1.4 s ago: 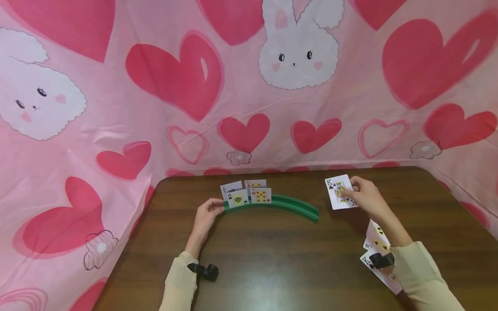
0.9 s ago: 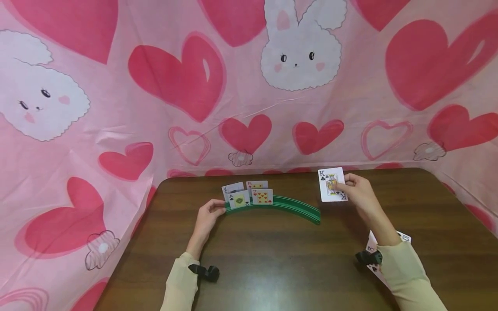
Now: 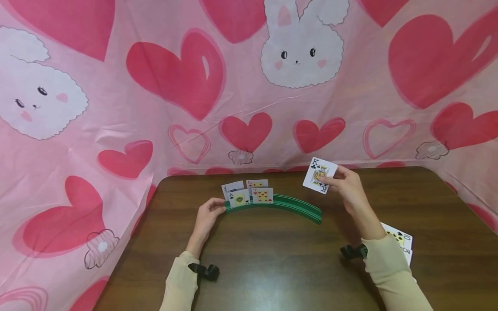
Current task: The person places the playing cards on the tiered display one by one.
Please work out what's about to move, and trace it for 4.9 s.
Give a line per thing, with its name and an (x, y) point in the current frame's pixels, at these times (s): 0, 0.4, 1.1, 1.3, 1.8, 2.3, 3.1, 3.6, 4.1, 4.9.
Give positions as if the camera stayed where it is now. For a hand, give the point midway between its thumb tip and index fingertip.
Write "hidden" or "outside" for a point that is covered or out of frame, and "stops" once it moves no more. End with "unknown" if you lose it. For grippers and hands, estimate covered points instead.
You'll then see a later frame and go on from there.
king of clubs card: (320, 176) (313, 176) (302, 175) (299, 175) (291, 181) (286, 185) (283, 187) stops
right hand: (324, 172) (317, 172) (306, 172) (304, 172) (295, 179) (290, 184) (287, 188) (286, 190) (298, 195) (371, 208)

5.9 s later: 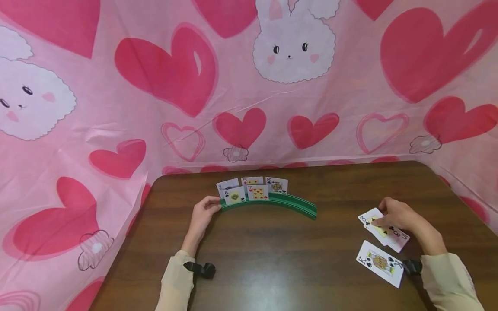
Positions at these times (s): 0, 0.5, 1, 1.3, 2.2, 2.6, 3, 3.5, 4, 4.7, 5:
three of clubs card: (378, 225) (383, 206) (379, 198) (375, 188) (368, 180) (360, 177) (352, 178) (340, 177) (328, 177) (301, 188) (293, 191)
right hand: (382, 219) (384, 201) (383, 191) (379, 183) (374, 170) (367, 167) (357, 167) (344, 167) (331, 168) (302, 182) (293, 185)

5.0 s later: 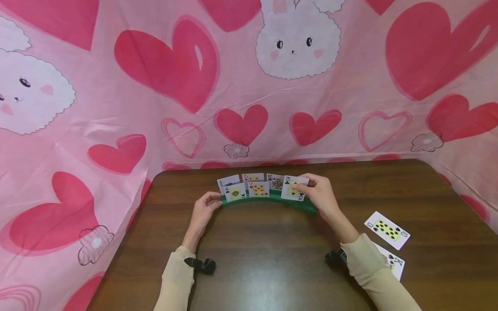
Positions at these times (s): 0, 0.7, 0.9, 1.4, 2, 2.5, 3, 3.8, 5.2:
three of clubs card: (295, 188) (285, 190) stops
king of spades card: (390, 263) (390, 263) (390, 263) (390, 263) (390, 263) (390, 263) (390, 263) (390, 263) (363, 239)
right hand: (295, 183) (286, 186) (285, 187) (285, 187) (284, 188) (285, 191) (285, 191) (313, 184) (371, 225)

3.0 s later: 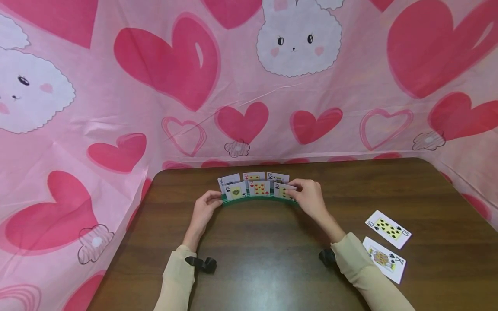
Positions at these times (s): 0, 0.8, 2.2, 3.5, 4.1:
king of spades card: (383, 259) (383, 259) (365, 237) (365, 214) (370, 195)
right hand: (286, 190) (314, 183) (372, 224) (365, 204) (373, 189)

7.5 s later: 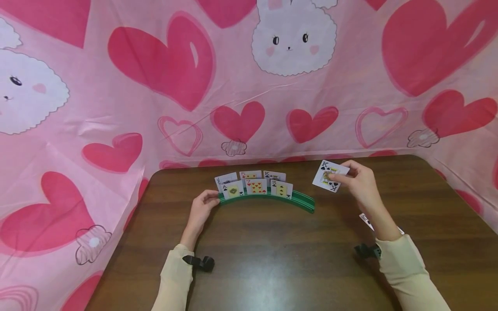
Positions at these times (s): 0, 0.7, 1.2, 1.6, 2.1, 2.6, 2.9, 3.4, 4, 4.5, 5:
king of spades card: (331, 176) (316, 180) (309, 183) (307, 183) (304, 185) stops
right hand: (334, 173) (321, 177) (313, 181) (310, 182) (306, 185) (303, 186) (303, 187) (308, 188) (331, 183) (352, 186) (374, 197)

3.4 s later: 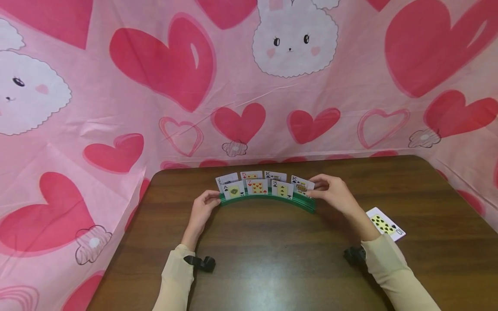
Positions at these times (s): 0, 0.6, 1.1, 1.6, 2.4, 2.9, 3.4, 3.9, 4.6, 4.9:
ten of spades card: (384, 225) (384, 225) (384, 225) (384, 225) (383, 227) (387, 215) (391, 204) (398, 189) (391, 184) (389, 182)
right hand: (309, 189) (332, 184) (353, 186) (375, 198) (385, 218) unknown

